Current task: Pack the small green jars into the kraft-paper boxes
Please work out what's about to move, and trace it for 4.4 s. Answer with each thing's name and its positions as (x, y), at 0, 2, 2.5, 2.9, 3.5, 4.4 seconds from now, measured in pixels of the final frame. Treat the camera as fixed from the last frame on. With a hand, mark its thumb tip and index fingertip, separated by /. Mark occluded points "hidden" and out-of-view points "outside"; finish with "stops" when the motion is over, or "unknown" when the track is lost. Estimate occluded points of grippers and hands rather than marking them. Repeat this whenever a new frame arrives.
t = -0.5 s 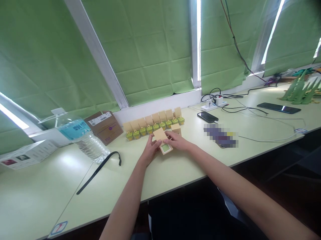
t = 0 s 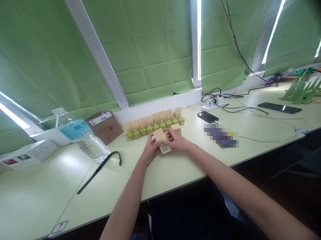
kraft-paper box: (162, 141) (160, 145) (158, 147) stops
small green jar: (130, 136) hidden (149, 136) (149, 136) (148, 137) (151, 137)
right hand: (163, 143)/(163, 133) (163, 151)/(162, 137) (163, 154)/(160, 139) stops

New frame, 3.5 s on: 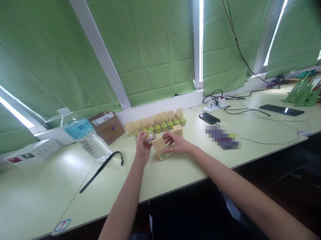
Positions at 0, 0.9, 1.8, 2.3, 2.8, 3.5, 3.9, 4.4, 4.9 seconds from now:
small green jar: (150, 137) (153, 138) (157, 137) hidden hidden hidden hidden hidden hidden
left hand: (147, 133)/(146, 133) (155, 136)/(150, 134) (158, 141)/(154, 136) (160, 141)/(155, 139) (160, 141)/(157, 142) (156, 136)/(157, 137) (161, 140)/(159, 139) (157, 136)/(160, 140) (158, 137)/(159, 140)

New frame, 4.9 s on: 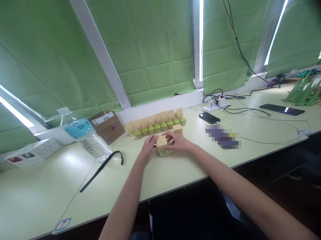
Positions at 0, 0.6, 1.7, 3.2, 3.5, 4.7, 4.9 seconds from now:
kraft-paper box: (162, 146) (163, 146) (163, 146) (163, 147) (163, 147) (154, 138) (157, 138)
left hand: (158, 136)/(159, 139) (159, 137)/(159, 140) (159, 137)/(159, 140) (160, 137)/(162, 142) (164, 142)/(164, 138) (154, 140)/(148, 134) (156, 141)/(152, 133)
right hand: (164, 150)/(162, 136) (164, 150)/(162, 138) (164, 150)/(162, 137) (164, 149)/(164, 140) (169, 133)/(168, 133) (178, 126)/(179, 121) (176, 127)/(177, 122)

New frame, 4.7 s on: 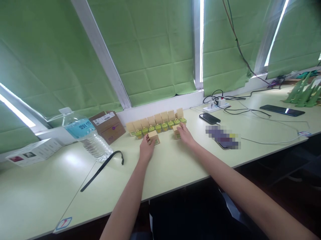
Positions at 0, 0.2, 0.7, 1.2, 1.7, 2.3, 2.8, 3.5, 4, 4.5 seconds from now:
kraft-paper box: (177, 132) (175, 133) (169, 135) (168, 136) (163, 138) stops
kraft-paper box: (154, 138) (157, 138) (161, 137) (159, 138) (154, 138) stops
small green jar: (139, 134) (139, 134) (139, 134) (139, 134) (139, 134) (139, 134) hidden hidden hidden (129, 154)
small green jar: (152, 129) (152, 129) (152, 129) (152, 129) (152, 129) (152, 129) hidden hidden (146, 137) (147, 153)
left hand: (154, 141)/(149, 134) (156, 141)/(152, 133) (161, 142)/(156, 133) (161, 140)/(153, 130) (162, 140)/(161, 134) (134, 139)/(130, 133) (148, 132)/(147, 125) (147, 136)/(151, 127) (144, 141)/(145, 134) (143, 157)/(144, 148)
right hand: (178, 127)/(179, 122) (176, 127)/(178, 122) (170, 132)/(171, 125) (173, 130)/(169, 128) (169, 134)/(164, 134) (170, 135)/(168, 134) (170, 135)/(168, 134) (170, 134)/(168, 136) stops

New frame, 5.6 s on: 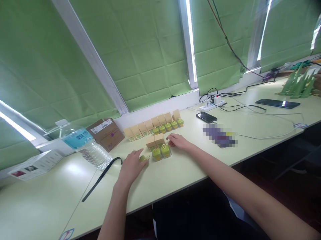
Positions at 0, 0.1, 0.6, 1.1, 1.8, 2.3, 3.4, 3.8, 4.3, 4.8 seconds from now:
small green jar: (143, 160) (143, 160) (143, 159) (153, 156) stops
small green jar: (157, 155) (157, 155) (157, 155) (162, 152) (163, 152) (163, 152) (163, 152) (163, 152) (163, 152) hidden
small green jar: (166, 151) (166, 151) (166, 151) (171, 149) (172, 148) (172, 147) (172, 149) (171, 147) (173, 136) (173, 134)
kraft-paper box: (130, 135) (130, 135) (130, 135) (130, 135) (131, 134) (132, 134) (129, 162) stops
kraft-paper box: (137, 132) (137, 132) (137, 132) (137, 132) (138, 132) (139, 132) (141, 153) (140, 153) (134, 135) (179, 142)
left hand: (146, 159)/(144, 149) (145, 161)/(143, 154) (144, 160)/(143, 156) (154, 158)/(153, 154) (137, 130)/(133, 123) (141, 126)/(139, 125) (141, 144)/(143, 142) (141, 148)/(141, 139) (136, 139)/(134, 130) (175, 139)/(176, 132)
right hand: (169, 137)/(167, 141) (169, 137)/(167, 141) (168, 138)/(167, 142) (168, 140)/(167, 143) (169, 137)/(167, 142) (169, 137)/(167, 143) (168, 138)/(167, 144) (169, 148)/(169, 145) (170, 141)/(173, 139) unknown

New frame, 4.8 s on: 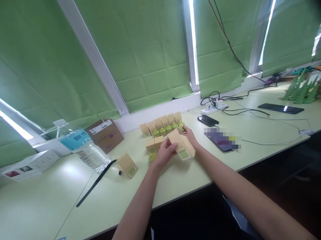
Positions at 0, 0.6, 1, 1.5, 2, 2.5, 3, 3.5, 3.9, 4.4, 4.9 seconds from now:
kraft-paper box: (181, 146) (177, 153) (177, 152) (178, 151) (179, 151) (176, 150) stops
left hand: (176, 143)/(177, 135) (176, 150)/(175, 141) (178, 153)/(172, 144) (179, 154)/(172, 144) (179, 153)/(172, 143) (176, 151)/(168, 141) (175, 151)/(168, 141) (176, 152)/(169, 142) (174, 150)/(168, 138) (175, 150)/(171, 140) (175, 151)/(169, 142)

